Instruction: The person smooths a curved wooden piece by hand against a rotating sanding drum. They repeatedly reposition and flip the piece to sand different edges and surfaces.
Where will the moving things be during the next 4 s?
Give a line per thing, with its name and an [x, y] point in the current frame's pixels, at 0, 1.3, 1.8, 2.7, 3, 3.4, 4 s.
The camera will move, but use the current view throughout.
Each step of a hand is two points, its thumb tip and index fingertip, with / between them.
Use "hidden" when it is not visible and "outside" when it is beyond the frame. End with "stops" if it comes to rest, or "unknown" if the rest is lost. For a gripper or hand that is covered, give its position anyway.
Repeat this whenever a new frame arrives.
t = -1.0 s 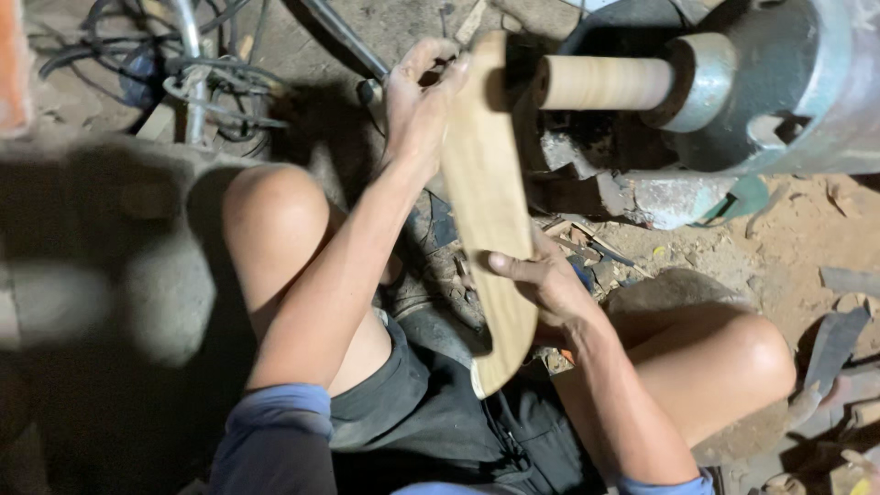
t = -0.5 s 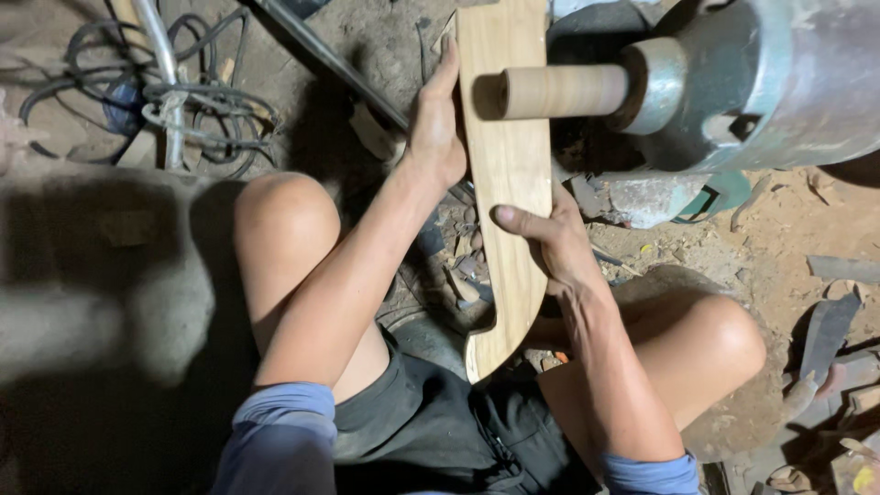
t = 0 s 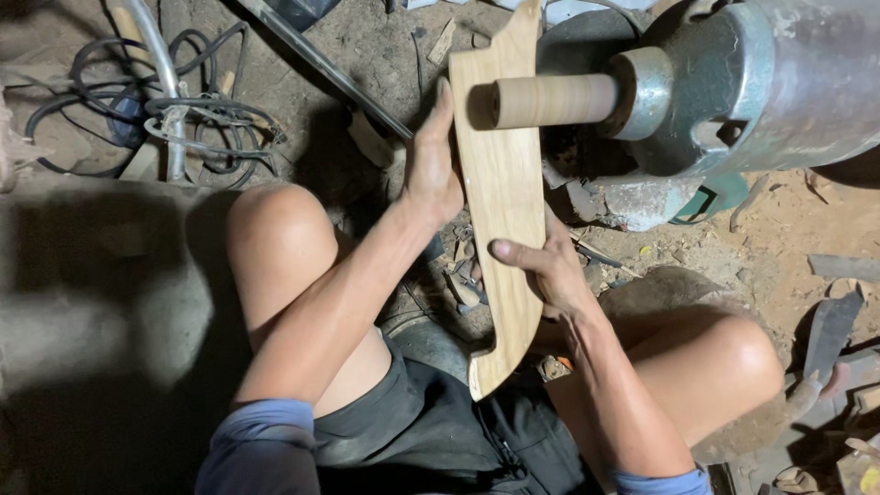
curved wooden knife sheath: [505, 199] [516, 202] [511, 227] [574, 266] [609, 292] [555, 330] [515, 247]
left hand: [440, 88]/[497, 87] [479, 132]/[521, 131] [476, 194]/[471, 171] [567, 321]/[557, 264] [607, 353]/[604, 287] [524, 298]/[525, 259] [445, 142]/[453, 120]
right hand: [493, 248]/[494, 203] [507, 262]/[542, 167] [512, 292]/[510, 242] [552, 367]/[557, 296] [570, 391]/[578, 320] [548, 364]/[565, 279] [509, 247]/[500, 199]

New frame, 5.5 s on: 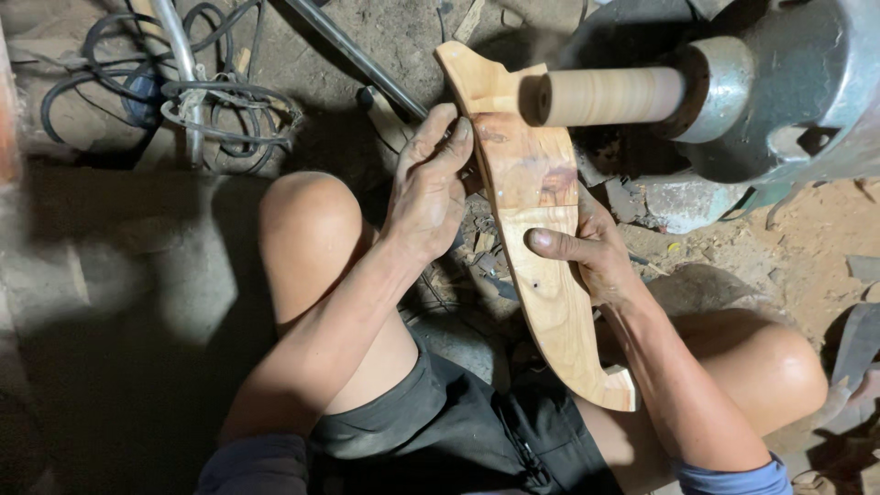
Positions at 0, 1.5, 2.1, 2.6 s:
curved wooden knife sheath: [536, 220] [659, 319] outside outside
left hand: [467, 128]/[480, 110] [656, 366]/[621, 285] [744, 494]/[744, 454] outside
right hand: [534, 240]/[532, 176] [622, 438]/[639, 350] outside [840, 474]/[802, 431]

